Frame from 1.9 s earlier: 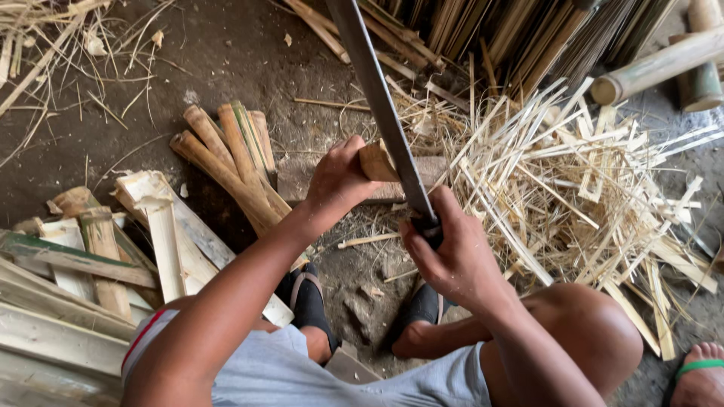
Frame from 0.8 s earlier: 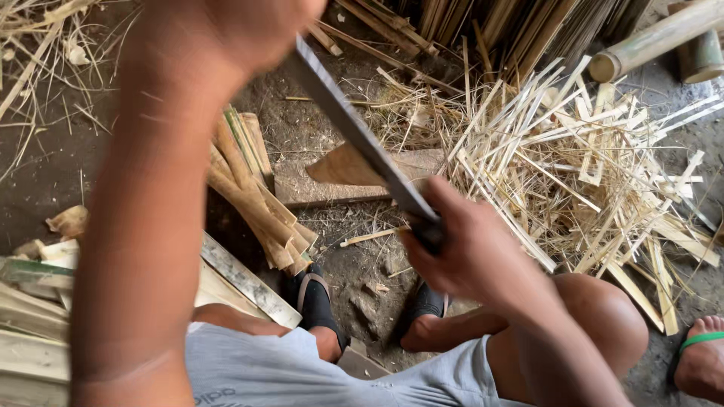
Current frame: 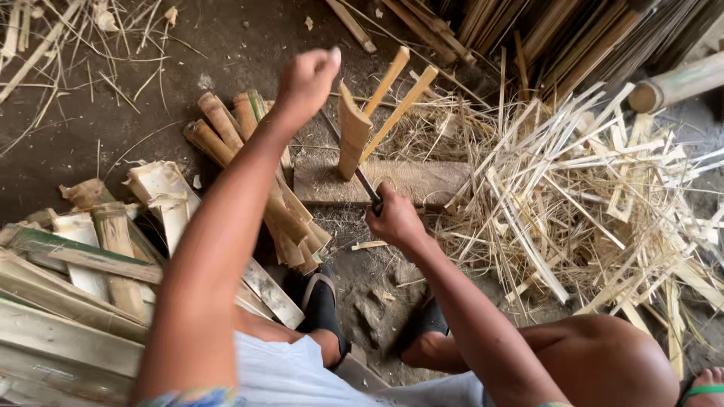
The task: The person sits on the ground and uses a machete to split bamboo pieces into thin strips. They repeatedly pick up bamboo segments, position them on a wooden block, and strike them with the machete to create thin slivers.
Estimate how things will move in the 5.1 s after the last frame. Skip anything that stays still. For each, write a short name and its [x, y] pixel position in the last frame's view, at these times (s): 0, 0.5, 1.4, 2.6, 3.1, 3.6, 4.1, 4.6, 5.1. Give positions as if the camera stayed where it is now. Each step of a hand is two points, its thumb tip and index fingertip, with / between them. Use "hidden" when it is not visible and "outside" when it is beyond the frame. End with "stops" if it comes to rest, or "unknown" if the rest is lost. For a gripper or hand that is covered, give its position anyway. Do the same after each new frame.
machete with dark handle: [353, 164] [318, 144] [336, 155] [397, 192] [305, 180] [342, 184] [355, 183] [328, 174] [355, 199]
tan split bamboo piece: [352, 136] [317, 149] [317, 134] [293, 135] [309, 184] [299, 174] [294, 156] [299, 172] [294, 173]
left hand: [334, 51]/[334, 75] [311, 123]/[304, 92] [304, 116]/[327, 91] [243, 80]/[243, 90] [273, 154]/[275, 177] [238, 134]/[242, 162] [240, 121]/[245, 144] [283, 155]/[267, 174] [249, 146]/[246, 160]
right hand: [372, 211]/[379, 207] [350, 218]/[358, 208] [352, 217]/[361, 209] [400, 232]/[411, 222] [334, 269]/[346, 249] [360, 237]/[367, 228] [371, 233]/[376, 225] [375, 261]/[385, 249] [374, 239]/[379, 235]

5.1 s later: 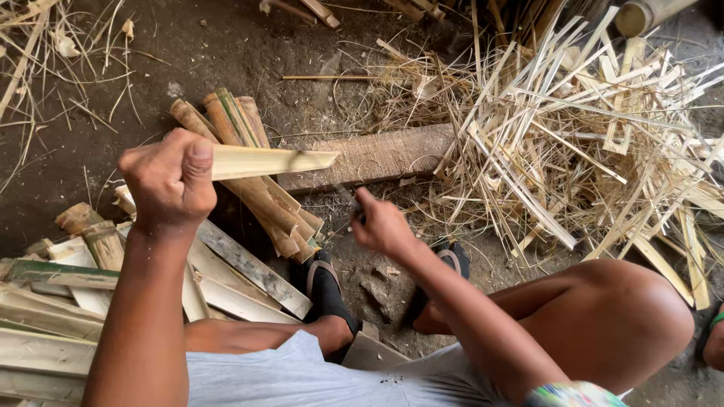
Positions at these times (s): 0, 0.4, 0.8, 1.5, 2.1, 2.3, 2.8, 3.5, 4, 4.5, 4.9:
machete with dark handle: [334, 181] [359, 183] [311, 172] [350, 177] [338, 167] [283, 136] [337, 166] [317, 148] [350, 175] [392, 169] [379, 175]
tan split bamboo piece: [255, 162] [251, 164] [267, 144] [265, 144] [259, 131] [268, 131] [264, 134] [260, 125] [253, 130] [317, 167] [263, 118]
left hand: [198, 139]/[204, 154] [189, 131]/[200, 146] [235, 121]/[221, 122] [205, 119]/[193, 130] [260, 125]/[236, 118] [261, 116]/[236, 119] [235, 106]/[216, 117] [242, 92]/[223, 111] [189, 106]/[185, 106] [322, 163]/[324, 158] [271, 99]/[268, 91]
right hand: [358, 220]/[363, 214] [373, 216]/[381, 206] [351, 246]/[356, 231] [364, 222]/[370, 206] [358, 220]/[367, 211] [342, 236]/[347, 222] [360, 220]/[364, 211] [337, 220]/[352, 213] [364, 221]/[367, 215] [379, 210]/[391, 204] [383, 222]/[394, 213]

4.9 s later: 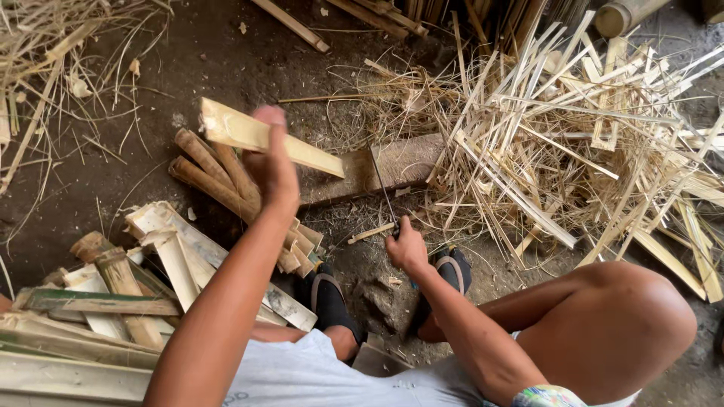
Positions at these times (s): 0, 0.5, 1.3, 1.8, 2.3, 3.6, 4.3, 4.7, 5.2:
machete with dark handle: [384, 190] [342, 192] [287, 186] [340, 189] [336, 167] [354, 178] [365, 189] [361, 187] [368, 192]
tan split bamboo piece: [271, 139] [272, 172] [270, 166] [273, 157] [279, 160] [277, 123] [299, 128] [275, 102] [183, 194]
left hand: [279, 121]/[275, 113] [198, 149]/[216, 172] [186, 143]/[196, 160] [184, 124]/[235, 114] [205, 119]/[251, 133] [271, 91]/[243, 92] [292, 74]/[259, 71] [301, 87]/[252, 84] [213, 188]/[184, 187]
right hand: [388, 235]/[398, 226] [356, 230]/[359, 221] [346, 243]/[352, 231] [358, 233]/[370, 225] [370, 232]/[378, 223] [370, 230]/[373, 222] [373, 227]/[378, 219] [373, 230]/[378, 224] [375, 233]/[382, 229]

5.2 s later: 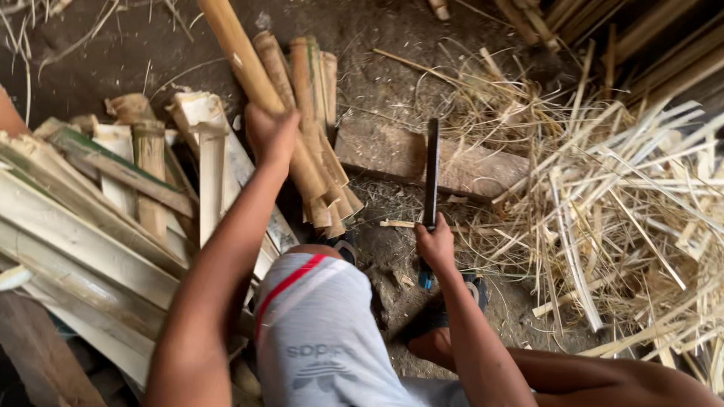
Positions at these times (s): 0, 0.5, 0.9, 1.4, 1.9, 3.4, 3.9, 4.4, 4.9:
machete with dark handle: [431, 183] [432, 183] [429, 182] [434, 177] [413, 187] [511, 135] [534, 127] [534, 152] [570, 159]
tan split bamboo piece: [266, 102] [254, 133] [261, 129] stops
pale split bamboo piece with greenish skin: [210, 183] [210, 183] [203, 199] [267, 135] [394, 78] [432, 129] [479, 184] [486, 181] [510, 176]
left hand: [297, 109]/[269, 95] [284, 163]/[273, 157] [228, 200]/[192, 185] [332, 117]/[334, 111] [364, 101]/[381, 61] [438, 154]/[435, 131] [464, 195]/[470, 165] [470, 188]/[472, 162] [476, 177]/[473, 164]
right hand: [419, 224]/[426, 224] [417, 226]/[423, 226] [414, 226]/[420, 226] [418, 222]/[430, 223] [411, 229]/[422, 221] [482, 203]/[487, 197] [494, 264]/[490, 244] [497, 265]/[496, 249] [513, 263]/[528, 229]

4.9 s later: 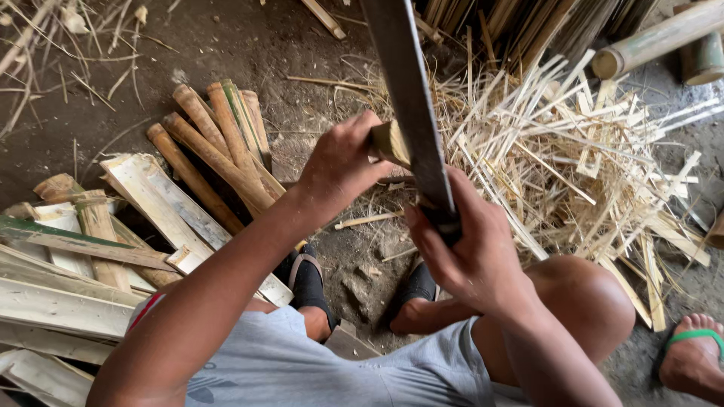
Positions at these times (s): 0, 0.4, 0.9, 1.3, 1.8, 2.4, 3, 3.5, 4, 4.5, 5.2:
machete with dark handle: [416, 113] [396, 115] [403, 119] [398, 104] [342, 140] [336, 150] [333, 138] [331, 153] [333, 141] [381, 173] [294, 147]
pale split bamboo piece with greenish skin: [390, 144] [383, 144] [387, 143] [370, 146] [329, 127] [348, 130] [297, 116] [281, 108] [288, 100] [301, 117] [294, 165]
left hand: [382, 157]/[374, 146] [386, 159]/[375, 150] [388, 153]/[376, 145] [307, 124]/[293, 122] [328, 19]/[306, 54] [309, 42]/[316, 49] [284, 61]/[292, 66] [226, 48]/[233, 55] [246, 54]/[242, 51] [267, 48]/[261, 49] [265, 143]/[260, 163]
right hand: [408, 212]/[410, 180] [400, 205]/[409, 150] [410, 209]/[415, 167] [414, 195]/[413, 158] [363, 184]/[372, 140] [360, 198]/[371, 192] [338, 200]/[355, 197] [343, 202]/[350, 197] [341, 201]/[350, 199] [371, 225]/[377, 225] [330, 239]/[338, 227]

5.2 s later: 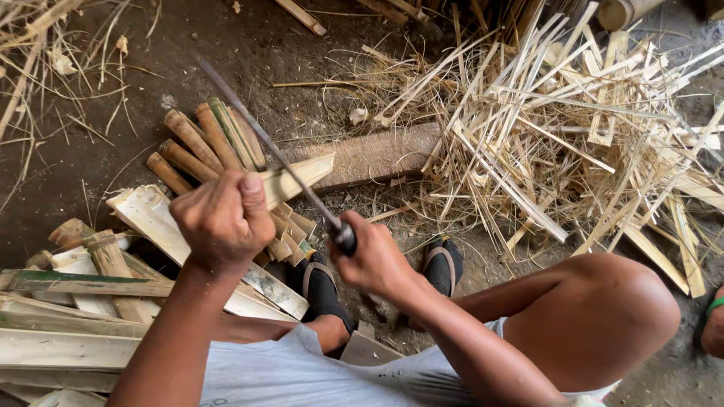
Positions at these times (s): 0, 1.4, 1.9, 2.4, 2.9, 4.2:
machete with dark handle: [283, 161] [278, 176] [275, 171] [363, 176] [283, 162] [351, 177]
pale split bamboo piece with greenish skin: [283, 183] [283, 186] [271, 179] [267, 169] [282, 158] [262, 159]
left hand: [249, 166]/[248, 184] [255, 192]/[243, 203] [224, 174]/[220, 186] [219, 149]/[229, 139] [236, 142]/[227, 139] [191, 141]/[185, 140]
right hand: [330, 248]/[336, 235] [356, 252]/[361, 239] [364, 234]/[365, 221] [383, 221]/[386, 217] [336, 256]/[340, 242] [370, 223]/[370, 215]

